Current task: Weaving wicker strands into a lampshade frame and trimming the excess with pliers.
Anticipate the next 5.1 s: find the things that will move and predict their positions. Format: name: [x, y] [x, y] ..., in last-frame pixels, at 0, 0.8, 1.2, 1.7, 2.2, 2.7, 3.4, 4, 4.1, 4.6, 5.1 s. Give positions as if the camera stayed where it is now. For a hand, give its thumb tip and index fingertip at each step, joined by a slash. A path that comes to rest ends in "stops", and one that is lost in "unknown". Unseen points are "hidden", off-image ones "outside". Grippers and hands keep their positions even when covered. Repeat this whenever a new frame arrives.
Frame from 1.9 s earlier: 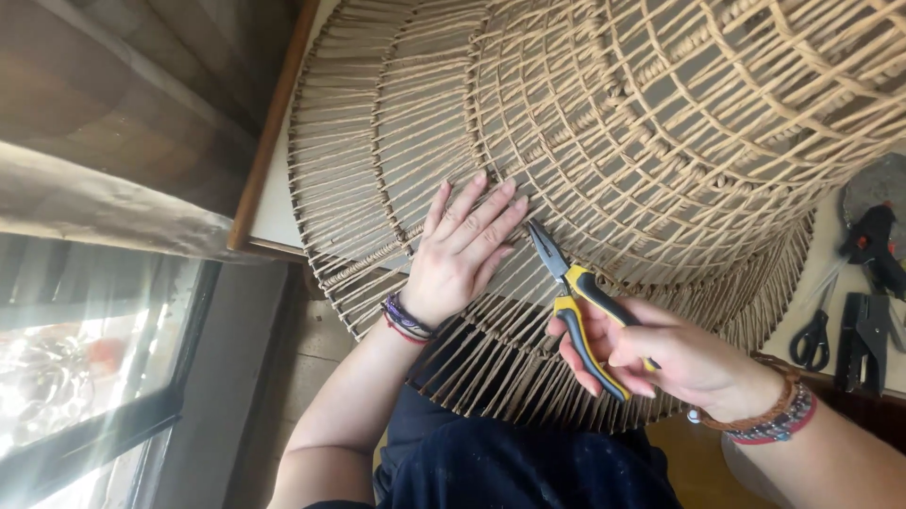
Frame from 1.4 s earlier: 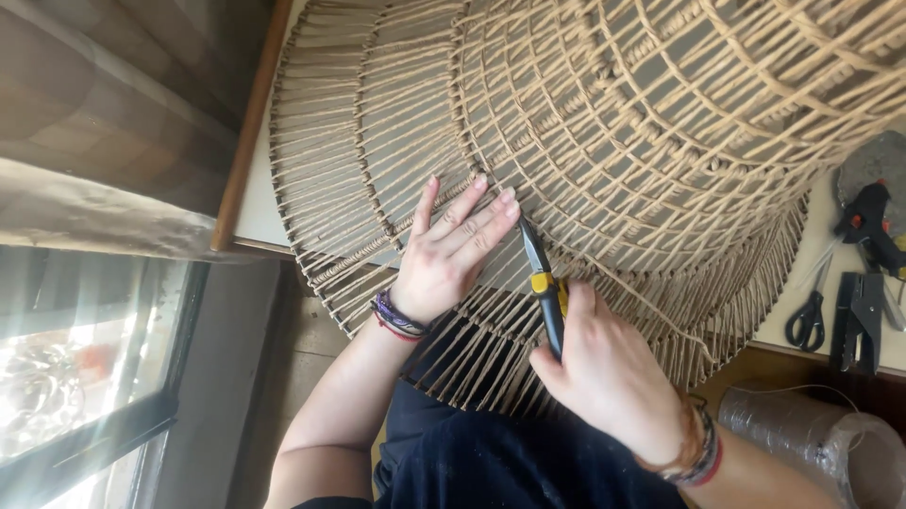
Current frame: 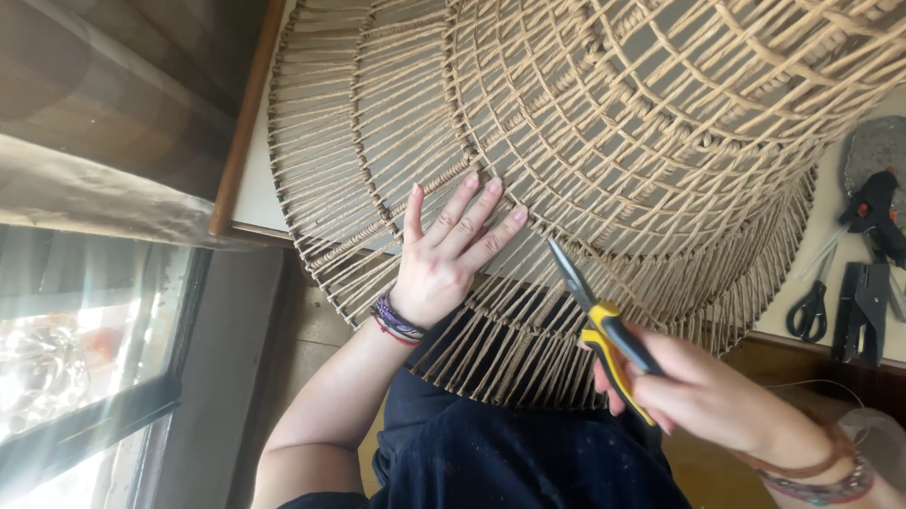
yellow and black needle-nose pliers: [597, 320] [598, 298] [625, 315] [621, 300] [664, 329] [684, 350] [686, 346] [635, 330] [633, 329] [638, 321] [651, 313]
loose wicker strand: [616, 276] hidden hidden [705, 328] [702, 307] [661, 304] [719, 394] [569, 256] [569, 249] [567, 242] [567, 242]
left hand: [456, 228]/[523, 210] [489, 247]/[543, 229] [487, 253]/[564, 236] [484, 256]/[560, 241] [513, 271]/[544, 245] [628, 283]/[647, 273] [685, 389]/[703, 391] [584, 265]/[598, 271] [588, 260]/[600, 271] [582, 250]/[582, 263] [580, 255]/[570, 262]
right hand: [626, 378]/[601, 388] [620, 341]/[630, 303] [651, 376]/[602, 365] [633, 339]/[664, 295] [680, 378]/[683, 333] [708, 389]/[697, 345] [707, 380]/[688, 340] [657, 392]/[612, 365] [657, 392]/[609, 362] [669, 381]/[623, 362] [693, 366]/[650, 361]

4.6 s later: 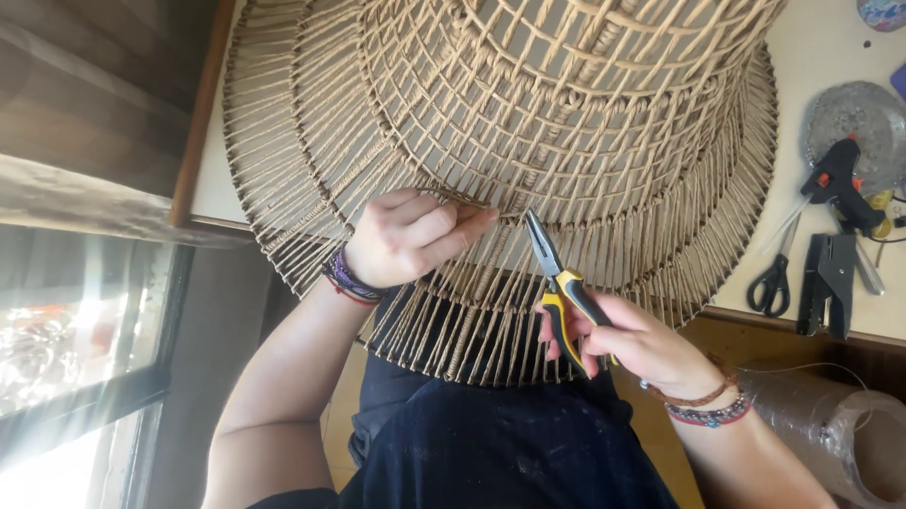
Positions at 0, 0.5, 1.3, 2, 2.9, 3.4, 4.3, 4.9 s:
yellow and black needle-nose pliers: [561, 286] [577, 279] [601, 301] [615, 286] [607, 273] [664, 283] [645, 281] [635, 274]
loose wicker strand: [467, 205] [482, 209] [540, 234] [554, 227] [548, 216] [573, 229] [589, 229] [589, 219]
left hand: [479, 212]/[481, 224] [489, 220]/[478, 226] [543, 235]/[527, 235] [556, 234]/[537, 230] [530, 218]/[542, 227] [544, 232]/[539, 206] [594, 239]/[565, 237] [577, 227]/[587, 212]
right hand: [589, 343]/[546, 327] [617, 329]/[577, 326] [617, 339]/[591, 322] [652, 324]/[612, 314] [645, 311]/[610, 319] [691, 294]/[702, 279] [658, 309]/[632, 315] [662, 308]/[625, 315]

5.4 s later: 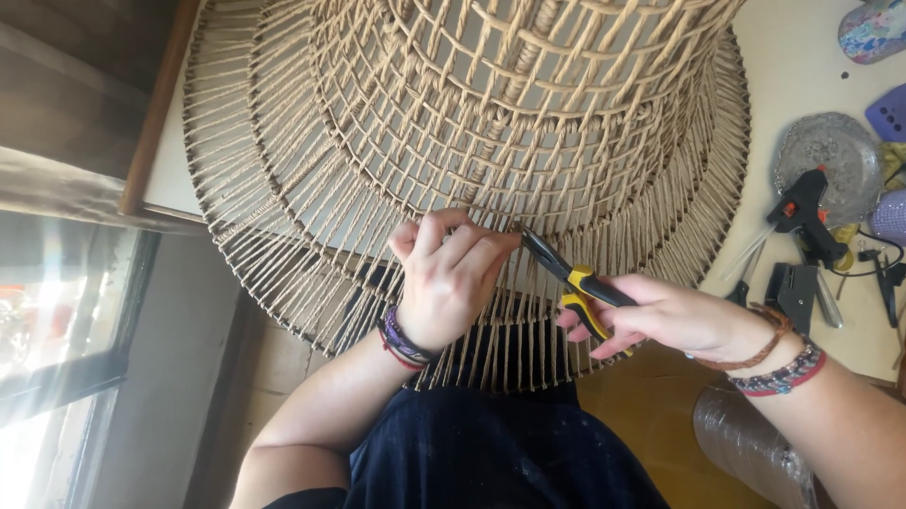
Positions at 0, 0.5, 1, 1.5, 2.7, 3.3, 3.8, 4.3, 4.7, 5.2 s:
yellow and black needle-nose pliers: [578, 284] [641, 284] [685, 300] [616, 293] [671, 265] [758, 265] [468, 322] [409, 265] [412, 260] [356, 259]
loose wicker strand: [515, 232] [546, 242] [587, 255] [542, 244] [584, 228] [613, 257] [613, 257] [519, 237] [525, 237] [580, 228]
left hand: [516, 236]/[512, 242] [512, 252]/[470, 234] [542, 266]/[557, 251] [537, 251]/[525, 254] [526, 252]/[539, 241] [514, 273]/[514, 261] [442, 307]/[482, 302] [434, 255]/[420, 226] [424, 251]/[425, 233] [373, 249]/[324, 199]
right hand: [591, 309]/[558, 313] [665, 278]/[682, 275] [711, 320]/[700, 288] [633, 325]/[599, 315] [702, 253]/[703, 254] [759, 292]/[764, 250] [569, 294]/[596, 245] [561, 236]/[607, 267] [580, 237]/[619, 272] [633, 229]/[651, 226]

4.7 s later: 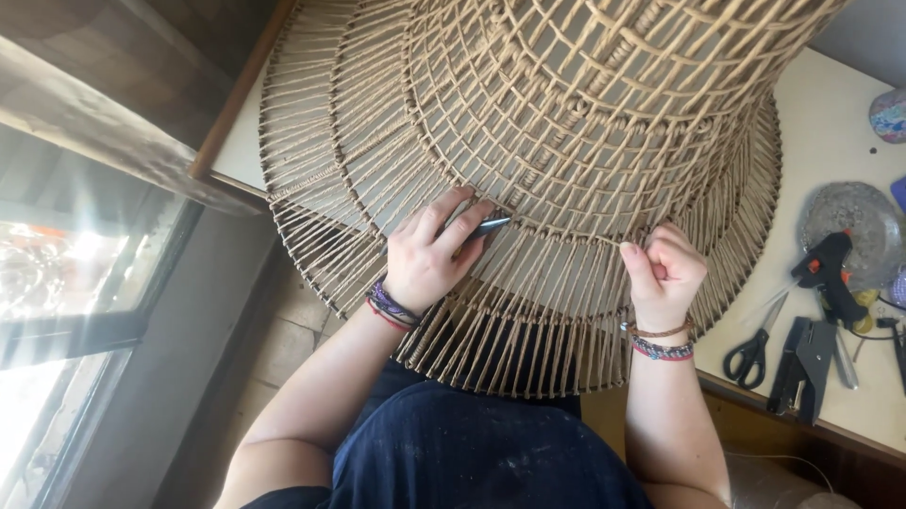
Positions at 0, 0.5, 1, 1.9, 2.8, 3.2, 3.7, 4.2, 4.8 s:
yellow and black needle-nose pliers: [470, 233] [421, 223] [375, 127] [631, 357] [552, 310] [546, 301] [548, 297] [625, 337] [667, 308]
loose wicker strand: [573, 235] [622, 238] [555, 251] hidden [519, 208] [526, 226] [530, 209] [573, 245] [584, 231]
left hand: [481, 228]/[489, 209] [438, 216]/[405, 163] [392, 135]/[389, 81] [639, 376]/[640, 313] [506, 219]/[499, 225] [521, 229]/[523, 242] [519, 218]/[507, 229] [529, 249]/[488, 199] [519, 234]/[490, 220]
right hand: [627, 240]/[658, 281] [673, 245]/[689, 247] [595, 285]/[601, 287] [599, 369]/[597, 349] [551, 357]/[529, 346] [541, 352]/[524, 339] [549, 354]/[521, 339] [636, 355]/[646, 347] [679, 319]/[693, 308]

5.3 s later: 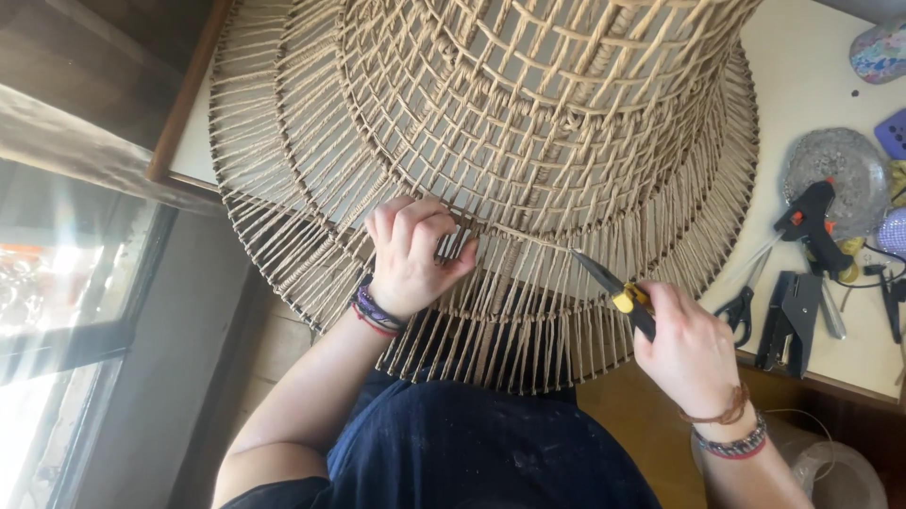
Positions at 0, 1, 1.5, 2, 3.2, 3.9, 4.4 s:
yellow and black needle-nose pliers: [627, 298] [563, 286] [566, 280] [626, 294] [632, 289] [647, 324] [506, 315]
loose wicker strand: [535, 239] [500, 225] [509, 216] [545, 233] stops
left hand: [477, 236]/[448, 223] [480, 234]/[476, 240] [487, 239]/[484, 246] [510, 252]/[492, 196] [577, 322]/[589, 307] [658, 329]/[665, 304] [533, 309]/[538, 287]
right hand: [648, 316]/[644, 289] [592, 334]/[556, 329] [602, 328]/[562, 331] [638, 298]/[647, 292] [621, 315]/[622, 287] [735, 326]/[769, 320] [716, 326]/[738, 335]

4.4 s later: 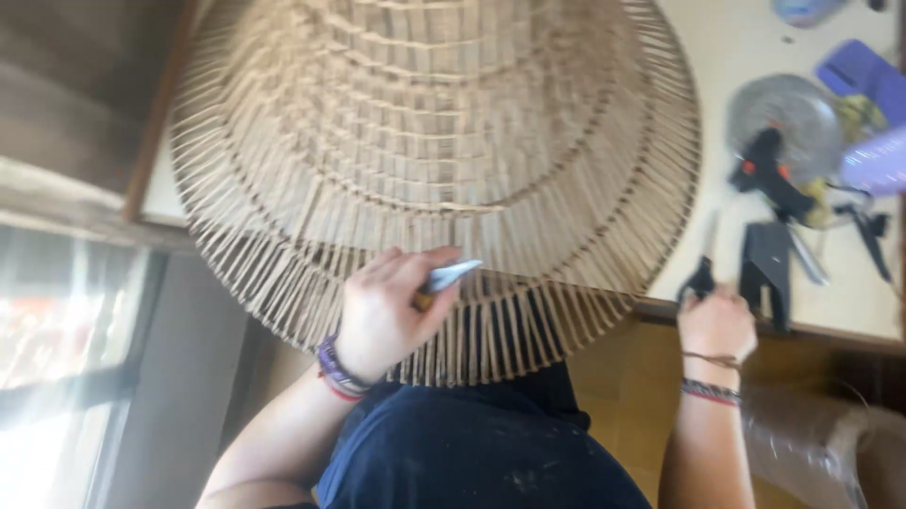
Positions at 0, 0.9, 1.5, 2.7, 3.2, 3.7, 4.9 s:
yellow and black needle-nose pliers: [428, 290] [422, 267] [424, 261] [426, 260] [428, 260] [470, 311] [639, 281]
black-handled scissors: [702, 271] [520, 298] [494, 275] [473, 237] [479, 238] [581, 312] [708, 272]
loose wicker strand: [473, 208] [473, 208] [464, 207] [458, 209] stops
left hand: [453, 281]/[456, 259] [435, 261]/[447, 222] [436, 262]/[450, 212] [437, 263]/[453, 211] [435, 264]/[453, 209] [483, 309]/[510, 279] [672, 292]/[670, 234]
right hand: [691, 292]/[716, 298] [509, 337]/[517, 303] [479, 314]/[481, 294] [452, 255]/[465, 272] [463, 263]/[473, 270] [555, 344]/[559, 326] [603, 343]/[623, 292]

